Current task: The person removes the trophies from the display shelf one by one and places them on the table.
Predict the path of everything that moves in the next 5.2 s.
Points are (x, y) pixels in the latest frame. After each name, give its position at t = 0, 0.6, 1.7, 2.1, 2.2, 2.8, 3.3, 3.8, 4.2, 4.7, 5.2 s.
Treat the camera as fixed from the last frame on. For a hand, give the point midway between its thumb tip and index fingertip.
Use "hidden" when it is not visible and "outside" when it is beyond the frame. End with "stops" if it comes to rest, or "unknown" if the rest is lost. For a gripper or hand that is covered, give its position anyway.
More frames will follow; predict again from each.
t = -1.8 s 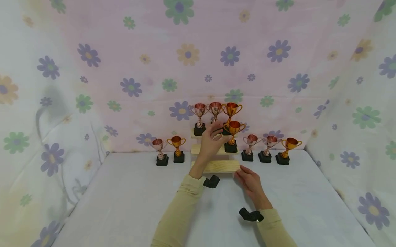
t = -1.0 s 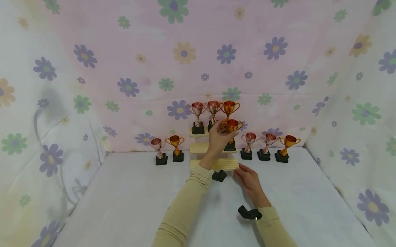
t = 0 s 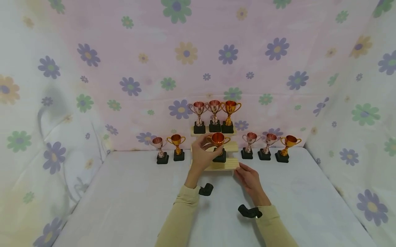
gold trophy with black base: (218, 146) (177, 156) (141, 150) stops
left hand: (215, 140) (172, 153) (135, 145) (135, 144) (135, 144) (124, 145) (150, 124) (185, 110) (192, 110) (196, 107) (193, 107)

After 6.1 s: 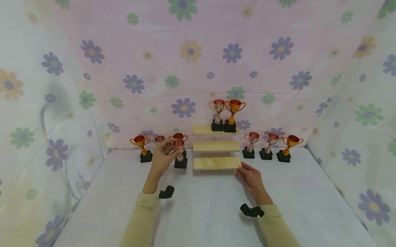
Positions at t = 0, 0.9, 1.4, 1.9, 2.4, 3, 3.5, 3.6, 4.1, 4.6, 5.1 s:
rose-pink trophy with black base: (218, 115) (218, 115) (218, 115) (218, 115) (218, 115) (214, 115) (207, 116) (206, 116) (189, 130) (163, 144) (156, 154)
left hand: (175, 145) (170, 152) (178, 123) (206, 106) (216, 104) (212, 105) (204, 106) (202, 107) (183, 120) (156, 136) (149, 145)

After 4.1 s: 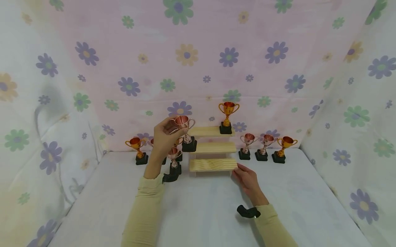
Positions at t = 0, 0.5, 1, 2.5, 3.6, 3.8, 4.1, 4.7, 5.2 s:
rose-pink trophy with black base: (186, 133) (159, 147) (152, 157) (155, 162) stops
left hand: (179, 123) (153, 139) (145, 148) (142, 152) (212, 121) (217, 115) (221, 111) (225, 106) (226, 109)

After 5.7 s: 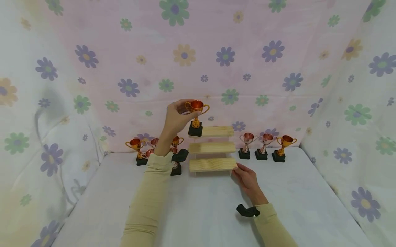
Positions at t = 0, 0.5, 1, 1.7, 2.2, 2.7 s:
gold trophy with black base: (196, 117) (159, 122) (131, 141) (125, 156) (134, 163) hidden
left hand: (194, 107) (153, 112) (123, 132) (116, 149) (128, 155) unknown

